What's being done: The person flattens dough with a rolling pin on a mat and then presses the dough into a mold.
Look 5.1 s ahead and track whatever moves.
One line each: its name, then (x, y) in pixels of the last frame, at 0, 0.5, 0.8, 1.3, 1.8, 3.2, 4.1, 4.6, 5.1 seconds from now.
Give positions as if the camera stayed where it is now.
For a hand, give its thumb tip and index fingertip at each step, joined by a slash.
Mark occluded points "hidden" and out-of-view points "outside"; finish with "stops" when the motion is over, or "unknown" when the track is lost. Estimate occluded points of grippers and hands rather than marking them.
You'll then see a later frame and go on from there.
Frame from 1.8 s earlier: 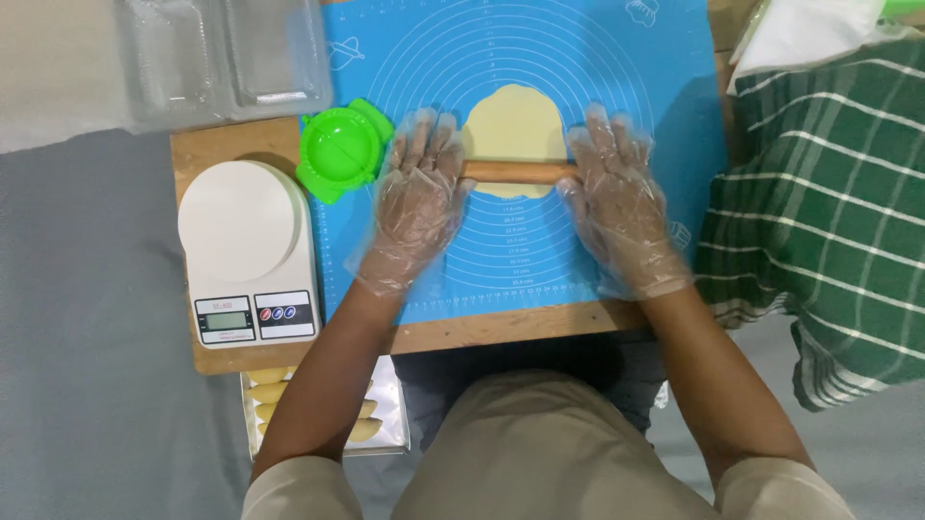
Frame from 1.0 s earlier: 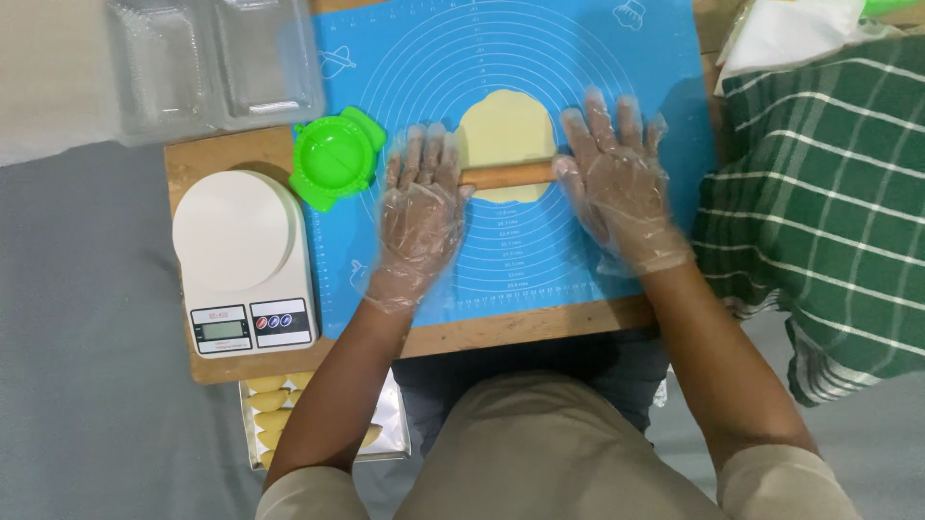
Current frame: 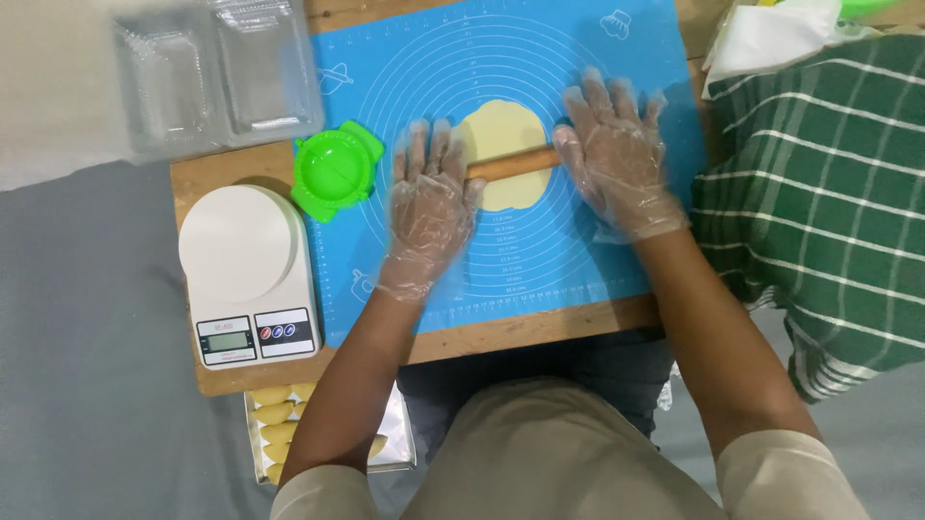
wooden rolling pin: (517, 163) (529, 184) (538, 166) (546, 143) (549, 135) (517, 149) (491, 135) (504, 134) (506, 140)
flat yellow dough round: (502, 155) (506, 147) (510, 147) (515, 148) (511, 157) (500, 154) (493, 164) (489, 154) (481, 145)
left hand: (480, 179)/(461, 131) (483, 185)/(484, 142) (507, 131)/(511, 82) (524, 85)/(528, 35) (532, 67)/(534, 12) (475, 163)/(461, 116) (476, 159)/(463, 109) (480, 160)/(474, 114) (475, 164)/(472, 125)
right hand: (564, 131)/(569, 93) (564, 216)/(584, 167) (558, 190)/(597, 129) (576, 144)/(612, 87) (585, 117)/(618, 73) (558, 108)/(569, 50) (484, 53)/(485, 6) (517, 67)/(521, 11) (536, 89)/(555, 32)

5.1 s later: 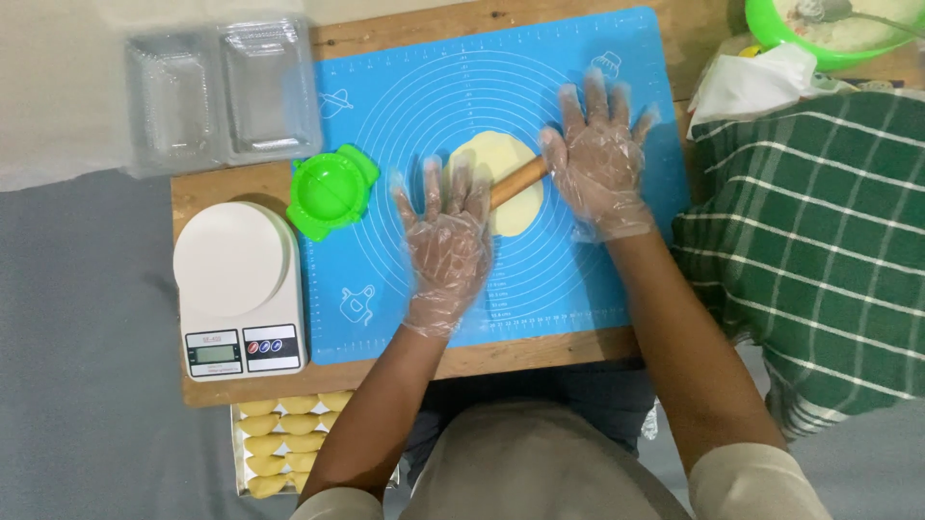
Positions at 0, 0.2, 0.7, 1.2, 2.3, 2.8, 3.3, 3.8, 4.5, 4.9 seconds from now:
wooden rolling pin: (517, 179) (518, 181) (500, 173) (516, 185) (485, 173) (470, 171) (500, 167) (481, 172) (472, 177) (479, 141)
flat yellow dough round: (493, 183) (494, 184) (491, 195) (494, 188) (503, 189) (499, 197) (502, 178) (507, 186) (514, 202) (519, 193)
left hand: (487, 202)/(486, 166) (483, 203)/(481, 172) (471, 184)/(460, 137) (480, 198)/(490, 162) (442, 187)/(409, 147) (437, 184)/(403, 141) (469, 207)/(457, 178) (476, 198)/(431, 161) (464, 198)/(432, 165) (461, 200)/(437, 196)
right hand: (548, 131)/(569, 81) (551, 137)/(571, 85) (519, 119)/(526, 70) (553, 166)/(570, 108) (503, 112)/(490, 68) (467, 101)/(455, 53) (534, 99)/(520, 50) (461, 90)/(439, 50) (419, 83)/(413, 51) (492, 50)/(470, 11)

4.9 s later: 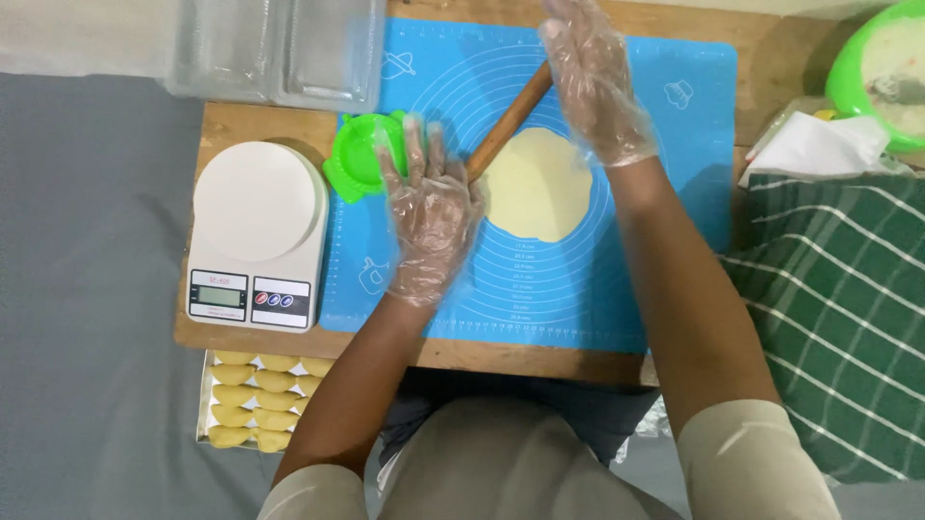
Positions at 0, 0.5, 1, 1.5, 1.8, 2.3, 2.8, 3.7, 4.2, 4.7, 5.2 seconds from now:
wooden rolling pin: (512, 120) (525, 177) (550, 222) (585, 212) (698, 182) stops
flat yellow dough round: (538, 183) (539, 178) (552, 174) (553, 186) (553, 186) (553, 186) (544, 192) (556, 186) (591, 182) (822, 145) (598, 217)
green plastic dumpling mold: (370, 155) (370, 155) (370, 155) (370, 155) (370, 155) (370, 155) (370, 155) (388, 151) (403, 154) (536, 169) (545, 169)
left hand: (478, 177)/(454, 167) (498, 199)/(485, 163) (499, 233)/(499, 200) (499, 197)/(494, 155) (519, 189)/(505, 170) (511, 208)/(519, 166) (482, 195)/(500, 168) (411, 179)/(383, 144) (428, 183)/(415, 164) (545, 211)/(544, 177) (570, 229)/(571, 159)
right hand: (553, 25)/outside (554, 128)/(559, 81) (578, 253)/(597, 198) (626, 261)/(629, 231) (705, 249)/(714, 207) (593, 171)/(618, 162) (592, 162)/(595, 170) (561, 162)/(564, 152) (587, 145)/(577, 148) (754, 123)/(750, 126) (595, 202)/(593, 191)

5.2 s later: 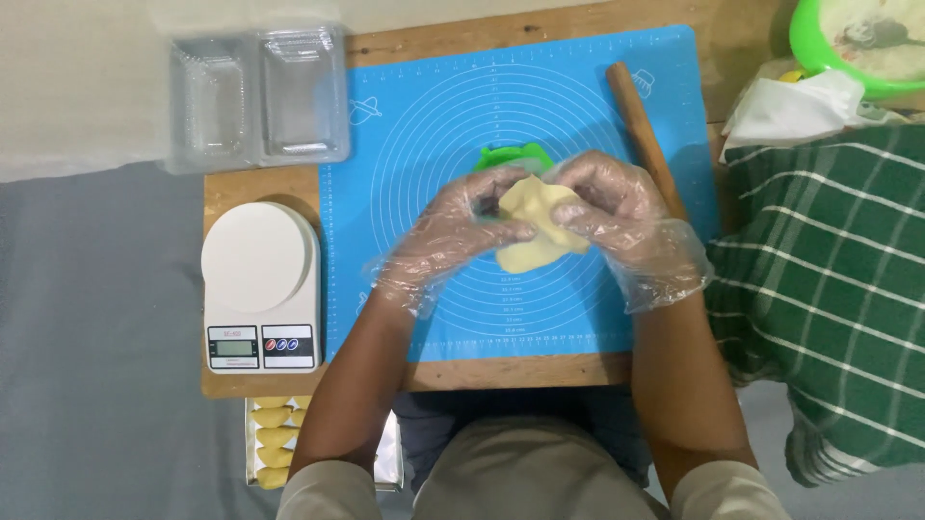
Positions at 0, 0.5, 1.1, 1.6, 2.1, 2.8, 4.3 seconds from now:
flat yellow dough round: (539, 224) (521, 180) (522, 204) (518, 194) (515, 185) (517, 181) (532, 162)
green plastic dumpling mold: (513, 175) (513, 175) (513, 175) (513, 175) (513, 175) (513, 175) (529, 163)
left hand: (542, 234)/(537, 167) (508, 174)/(497, 158) (496, 177)/(496, 171) (492, 159)/(488, 151) (499, 144)/(499, 139) (508, 137)/(508, 135) (501, 150)/(504, 136)
right hand: (558, 206)/(554, 196) (555, 162)/(560, 161) (557, 160)/(556, 149) (542, 153)/(543, 147) (540, 143)/(543, 138) (546, 141)/(549, 137) (575, 153)/(583, 136)

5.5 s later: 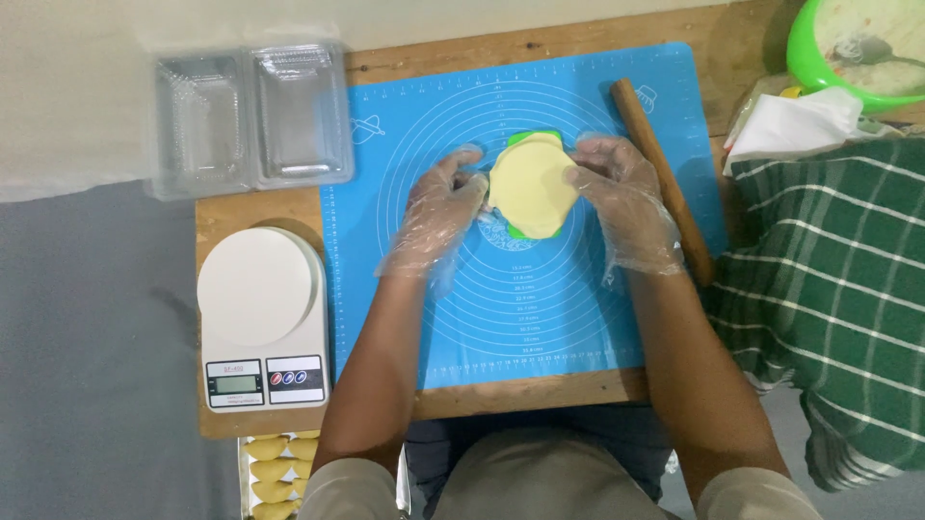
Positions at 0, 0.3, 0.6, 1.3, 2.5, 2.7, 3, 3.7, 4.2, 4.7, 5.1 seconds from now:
flat yellow dough round: (533, 186) (539, 194) (537, 194) (522, 149) (510, 168) (507, 171) (520, 178) (510, 162) (504, 170) (507, 177) (519, 173)
green plastic dumpling mold: (532, 185) (535, 192) (532, 193) (519, 157) (507, 170) (503, 171) (513, 177) (508, 165) (505, 168) (504, 173) (516, 171)
left hand: (491, 185)/(490, 158) (511, 190)/(497, 169) (516, 200)/(514, 190) (506, 180)/(476, 138) (498, 168)/(488, 138) (492, 164)/(478, 155) (517, 171)/(485, 155) (462, 158)/(476, 140) (441, 157)/(501, 137) (460, 156)/(505, 135) (467, 161)/(509, 144)
right hand: (564, 168)/(576, 142) (564, 174)/(571, 142) (564, 167)/(573, 136) (541, 186)/(578, 130) (552, 177)/(559, 179) (549, 178)/(557, 178) (540, 187)/(571, 175) (479, 244)/(485, 193) (491, 233)/(494, 197) (486, 240)/(492, 201) (493, 228)/(509, 196)

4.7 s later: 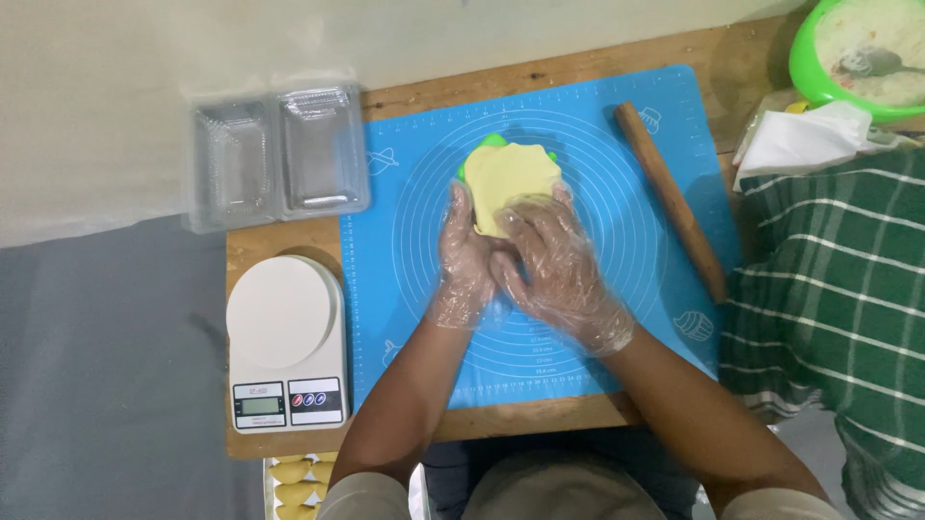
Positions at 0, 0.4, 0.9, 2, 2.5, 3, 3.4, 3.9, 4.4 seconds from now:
flat yellow dough round: (512, 189) (523, 186) (512, 190) (521, 191) (529, 187) (538, 180) (524, 178) (523, 185) (520, 188)
green plastic dumpling mold: (507, 185) (519, 183) (512, 190) (517, 187) (524, 184) (530, 181) (519, 176) (515, 188) (513, 194)
left hand: (466, 171)/(509, 151) (473, 176)/(513, 159) (467, 171)/(488, 147) (478, 185)/(487, 139) (492, 196)/(485, 137) (505, 200)/(502, 143) (485, 183)/(495, 147) (489, 184)/(502, 161) (484, 185)/(497, 144)
right hand: (495, 250)/(498, 213) (501, 238)/(515, 207) (500, 234)/(502, 215) (490, 249)/(500, 211) (497, 250)/(510, 205) (496, 245)/(514, 200) (525, 234)/(508, 207) (494, 247)/(513, 214) (492, 246)/(507, 213)

